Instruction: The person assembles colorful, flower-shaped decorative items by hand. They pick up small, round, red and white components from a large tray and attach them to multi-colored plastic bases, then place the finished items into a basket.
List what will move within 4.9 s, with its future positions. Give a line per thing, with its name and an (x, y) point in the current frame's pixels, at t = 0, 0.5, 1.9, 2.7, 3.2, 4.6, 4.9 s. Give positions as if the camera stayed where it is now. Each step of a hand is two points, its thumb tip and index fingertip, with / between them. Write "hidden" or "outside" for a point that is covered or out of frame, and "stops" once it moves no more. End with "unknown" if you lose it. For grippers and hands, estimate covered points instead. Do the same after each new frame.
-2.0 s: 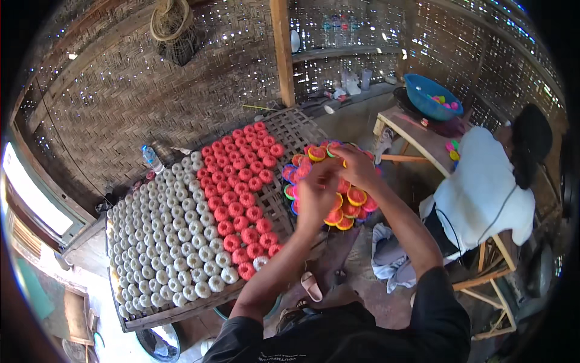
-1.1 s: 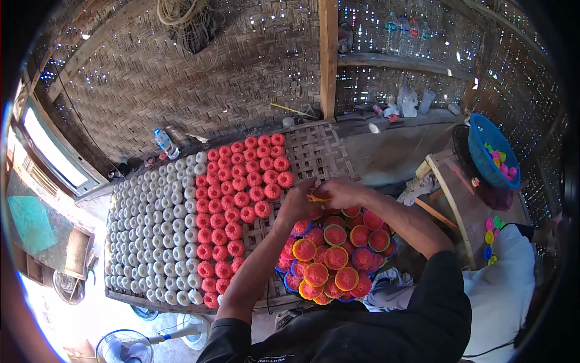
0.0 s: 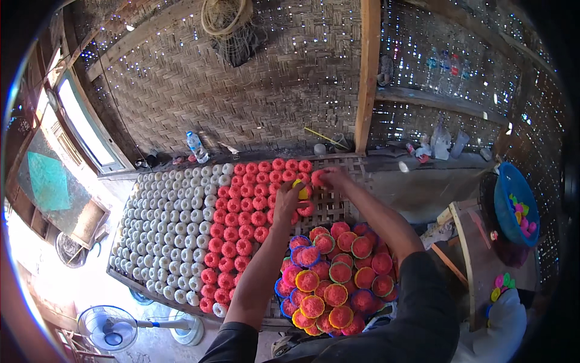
yellow plastic mold: (300, 189) (287, 210) (299, 181) (305, 181) (478, 177) hidden hidden
green plastic mold: hidden hidden (305, 191) (309, 182) (482, 176) hidden hidden
red flower-shaped piece: (319, 178) (318, 163) stops
left hand: (301, 183)/(299, 182) (280, 198)/(285, 200) (307, 176)/(305, 177) (302, 171)/(309, 173) (318, 219)/(317, 197) (308, 185)/(306, 186) (302, 180)/(299, 184)
right hand: (318, 177)/(316, 174) (313, 173)/(314, 165) (321, 180)/(316, 180) (325, 167)/(323, 170) (488, 176)/(481, 172) (320, 188)/(316, 187) (314, 185)/(316, 180)

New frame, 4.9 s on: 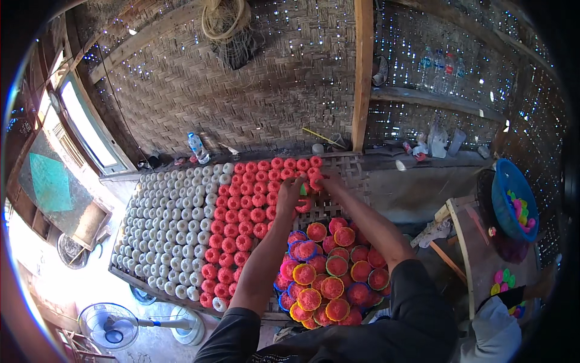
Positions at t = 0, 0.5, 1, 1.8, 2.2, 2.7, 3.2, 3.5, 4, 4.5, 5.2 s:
green plastic mold: (304, 190) (295, 193) (313, 201) (311, 180) (306, 177) (306, 182) (281, 195) (288, 196) (295, 198) (297, 188) (293, 186)
pink plastic mold: hidden hidden (328, 198) (319, 184) (314, 186) (315, 193) (289, 203) (296, 204) (302, 204) (304, 188) (300, 190)
yellow plastic mold: hidden hidden hidden hidden hidden (321, 233) (321, 233) (316, 233) (310, 201) (309, 197) (305, 193)
red flower-shaped piece: hidden hidden hidden (324, 190) (320, 187) (342, 157) (334, 159) stops
red flower-shaped piece: hidden hidden hidden hidden hidden (321, 232) (321, 232) (316, 233) (314, 199) (318, 186) (337, 169)
left hand: (303, 175)/(301, 180) (298, 183)/(297, 187) (316, 190)/(319, 196) (321, 179)/(313, 179) (316, 174)/(304, 179) (311, 179)/(305, 187) (290, 190)/(289, 192) (295, 192)/(294, 195) (300, 193)/(304, 195) (312, 184)/(309, 183) (302, 177)/(300, 180)
right hand: (316, 181)/(317, 176) (327, 213)/(335, 199) (325, 209)/(331, 189) (327, 181)/(322, 181) (322, 186)/(317, 184) (334, 156)/(338, 155) (319, 226)/(309, 212) (325, 247)/(309, 230) (312, 211)/(313, 190) (322, 190)/(320, 186) (336, 166)/(342, 161)

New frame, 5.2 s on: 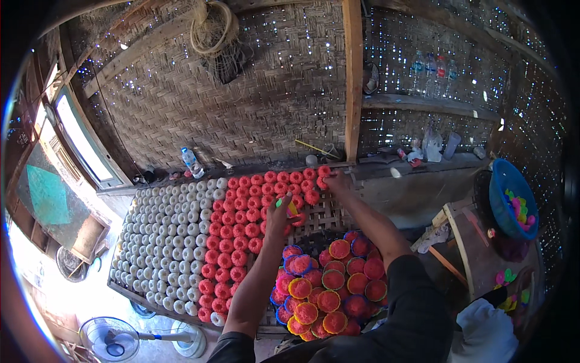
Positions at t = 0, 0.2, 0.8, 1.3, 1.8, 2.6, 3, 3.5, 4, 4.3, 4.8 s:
green plastic mold: (279, 203) (272, 207) (258, 219) (277, 225) (277, 219) (293, 203) (278, 207) (288, 204) (420, 182) (512, 187) hidden
pink plastic mold: (286, 207) (281, 211) (268, 223) (276, 220) (284, 217) (300, 203) (337, 198) (383, 190) (420, 183) hidden hidden
yellow plastic mold: (292, 210) (286, 214) (273, 224) (281, 220) (289, 216) (303, 205) (341, 199) (387, 191) (424, 183) hidden hidden
blue plastic mold: (292, 252) (292, 252) (290, 253) (292, 230) (292, 215) (306, 207) (291, 219) (301, 210) (429, 185) hidden hidden
red flower-shaped piece: hidden hidden hidden (296, 229) (302, 225) (310, 218) (324, 193) stops
left hand: (287, 194)/(286, 197) (282, 198)/(281, 200) (269, 209)/(270, 212) (287, 219)/(291, 220) (295, 216)/(290, 211) (312, 206)/(292, 197) (294, 202)/(284, 206) (298, 198)/(293, 200) (348, 210)/(336, 187) (317, 213)/(309, 200) (322, 230)/(316, 216)
right hand: (322, 179)/(328, 174) (315, 181)/(321, 174) (292, 247)/(291, 243) (299, 221)/(294, 215) (302, 218)/(300, 211) (314, 209)/(308, 213) (321, 194)/(323, 189) (320, 187)/(321, 187) (434, 177)/(427, 173) (484, 166)/(476, 163) (352, 257)/(350, 234)

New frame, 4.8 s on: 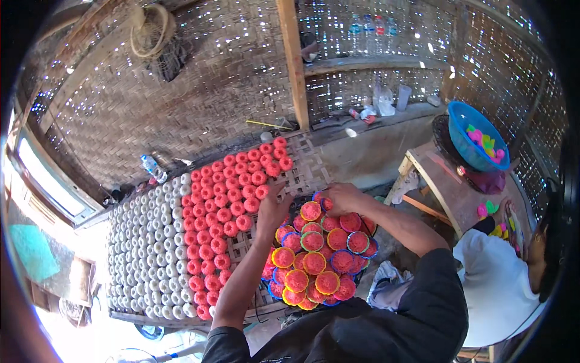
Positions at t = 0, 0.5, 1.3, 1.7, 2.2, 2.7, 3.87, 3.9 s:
blue plastic mold: (319, 199) (295, 193) (277, 194) (268, 195) (255, 210) (264, 205) (250, 219) (250, 218)
red flower-shaped piece: (325, 202) (300, 189) (283, 191) (292, 157) (293, 139) stops
red flower-shaped piece: hidden hidden hidden (302, 196) (302, 196) (301, 189) (295, 151) (294, 150)
left hand: (293, 194)/(284, 183) (290, 182)/(300, 187) (272, 182)/(276, 181) (262, 181)/(264, 181) (246, 199)/(248, 198) (257, 191)/(259, 190) (242, 210)/(245, 206) (242, 210)/(245, 206)
right hand: (330, 216)/(322, 194) (297, 196)/(299, 181) (290, 188)/(288, 185) (294, 154)/(298, 151) (292, 138)/(297, 137) (304, 190)/(302, 187) (291, 142)/(294, 136) (291, 142)/(294, 136)

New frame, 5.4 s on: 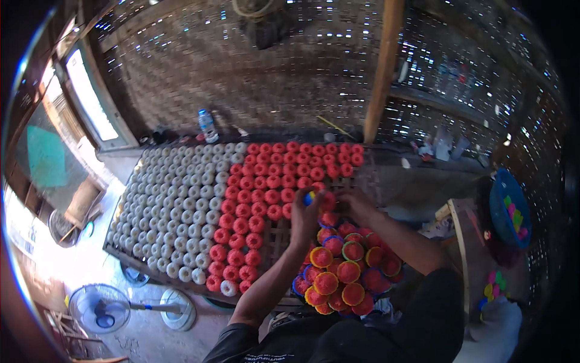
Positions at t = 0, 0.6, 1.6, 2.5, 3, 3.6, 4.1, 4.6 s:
blue plastic mold: (307, 200) (297, 209) (290, 226) (296, 219) (285, 220) (279, 229) (265, 234) (259, 237)
yellow plastic mold: (313, 197) (307, 215) (300, 234) (303, 216) (290, 218) (285, 226) (269, 232) (263, 235)
blue plastic mold: hidden (329, 219) (324, 219) (310, 206) (297, 215) (291, 223) (276, 229) (271, 232)
red flower-shaped piece: (327, 200) (356, 172) stops
red flower-shaped piece: hidden hidden hidden hidden (312, 217) (338, 187) (336, 184) (330, 184)
left hand: (323, 192)/(315, 191) (308, 200)/(306, 201) (299, 218)/(299, 217) (311, 211)/(305, 204) (305, 216)/(304, 208) (298, 225)/(293, 216) (281, 230)/(277, 222) (274, 229)/(272, 223)
right hand: (335, 200)/(330, 197) (358, 169)/(363, 165) (328, 209)/(324, 212) (324, 208)/(320, 202) (319, 214)/(315, 208) (338, 184)/(339, 182) (335, 181)/(340, 175) (332, 210)/(339, 202)

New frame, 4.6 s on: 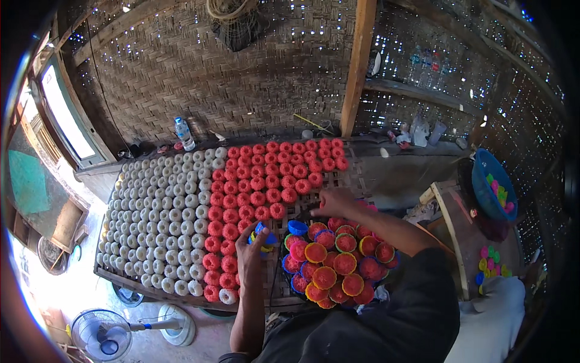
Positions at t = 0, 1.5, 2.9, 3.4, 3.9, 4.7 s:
blue plastic mold: (252, 240) (279, 226) hidden hidden hidden hidden
yellow plastic mold: (256, 237) (283, 221) hidden hidden hidden hidden
blue plastic mold: (264, 233) (288, 216) hidden hidden hidden hidden
blue plastic mold: (297, 228) (287, 211) hidden hidden hidden hidden
blue plastic mold: hidden hidden (350, 204) (358, 202) (293, 243) (279, 229)
pink plastic mold: (370, 212) (370, 212) hidden hidden (308, 239) hidden
red flower-shaped piece: (324, 203) hidden (330, 178) stops
red flower-shaped piece: hidden hidden (354, 205) (361, 202) (340, 210) (297, 225)
left hand: (266, 230)/(263, 224) (259, 210)/(278, 203) (293, 258)/(284, 244) (295, 257)/(283, 242) (288, 237)/(299, 229) (281, 224)/(281, 219)
right hand: (319, 205)/(326, 196) (283, 238)/(286, 208) (351, 215)/(354, 194) (359, 204)/(357, 189) (302, 245)/(293, 227) (301, 222)/(300, 216)

